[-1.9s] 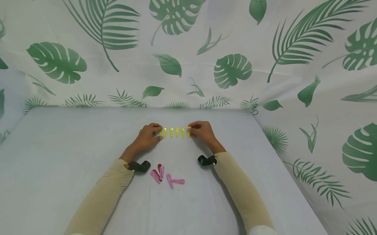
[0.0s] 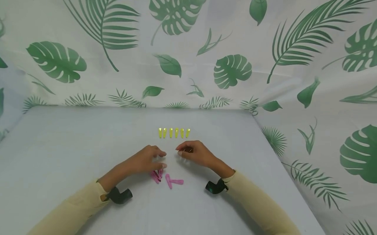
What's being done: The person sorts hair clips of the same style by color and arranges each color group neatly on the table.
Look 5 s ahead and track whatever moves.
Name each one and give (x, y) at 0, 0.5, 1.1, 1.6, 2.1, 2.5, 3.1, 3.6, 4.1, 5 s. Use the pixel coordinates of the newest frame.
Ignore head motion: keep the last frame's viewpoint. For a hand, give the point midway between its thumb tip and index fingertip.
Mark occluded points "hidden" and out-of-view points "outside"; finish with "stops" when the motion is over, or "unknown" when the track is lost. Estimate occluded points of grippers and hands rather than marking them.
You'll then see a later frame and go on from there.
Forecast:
pink hair clip: (161, 174) (161, 171) (161, 165) (158, 160) (159, 158) (159, 152) (159, 147) stops
pink hair clip: (168, 181) (168, 181) (168, 179) (167, 175) (168, 165) (171, 154) (169, 146) (168, 146) stops
left hand: (173, 161) (170, 171) (169, 165) (166, 155) (168, 153) (168, 147) (168, 143) (170, 144) (168, 142) (168, 146)
right hand: (184, 152) (176, 171) (173, 180) (172, 174) (173, 164) (175, 152) (175, 142) stops

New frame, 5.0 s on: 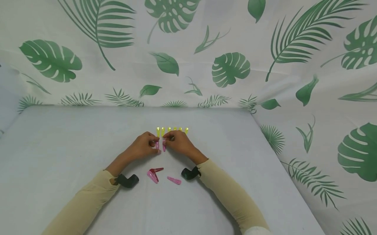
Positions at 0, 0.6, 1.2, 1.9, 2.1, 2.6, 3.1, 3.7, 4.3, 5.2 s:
pink hair clip: (153, 176) (153, 176) (153, 176) (151, 175) (151, 174) (154, 165) (160, 160) (167, 150) (171, 144) (170, 145)
right hand: (171, 140) (174, 147) (161, 164) (156, 173) (157, 173) (160, 166) (164, 159) (172, 148) (176, 141) (176, 142)

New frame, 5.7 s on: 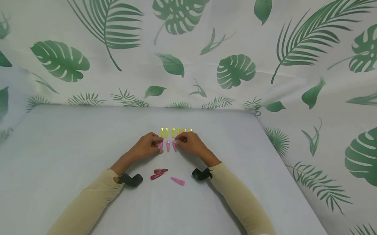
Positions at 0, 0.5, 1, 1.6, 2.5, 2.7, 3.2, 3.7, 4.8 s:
pink hair clip: (178, 181) (178, 181) (178, 181) (177, 181) (175, 183) (175, 183) (176, 179) (180, 163) (183, 145)
right hand: (183, 141) (188, 156) (185, 175) (184, 175) (181, 183) (182, 183) (181, 176) (185, 164) (188, 143)

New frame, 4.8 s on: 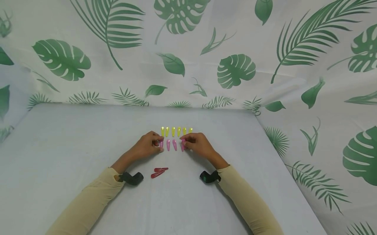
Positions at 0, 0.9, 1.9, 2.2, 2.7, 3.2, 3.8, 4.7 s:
red hair clip: (160, 170) (160, 170) (158, 170) (159, 168) (161, 168) (164, 170) (171, 163) (172, 160)
red hair clip: (157, 174) (157, 174) (157, 174) (157, 174) (157, 173) (157, 173) (159, 173) (162, 165)
left hand: (170, 144) (170, 143) (168, 141) (159, 145) (161, 165) (163, 163) (165, 171) (168, 163)
right hand: (188, 142) (187, 141) (164, 168) (164, 170) (167, 170) (171, 174) (178, 165) (178, 161)

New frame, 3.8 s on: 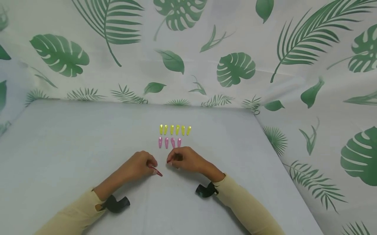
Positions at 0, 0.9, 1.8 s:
red hair clip: (157, 171) (160, 163) (159, 157)
left hand: (163, 169) (166, 161) (168, 150)
right hand: (176, 163) (177, 159) (174, 155)

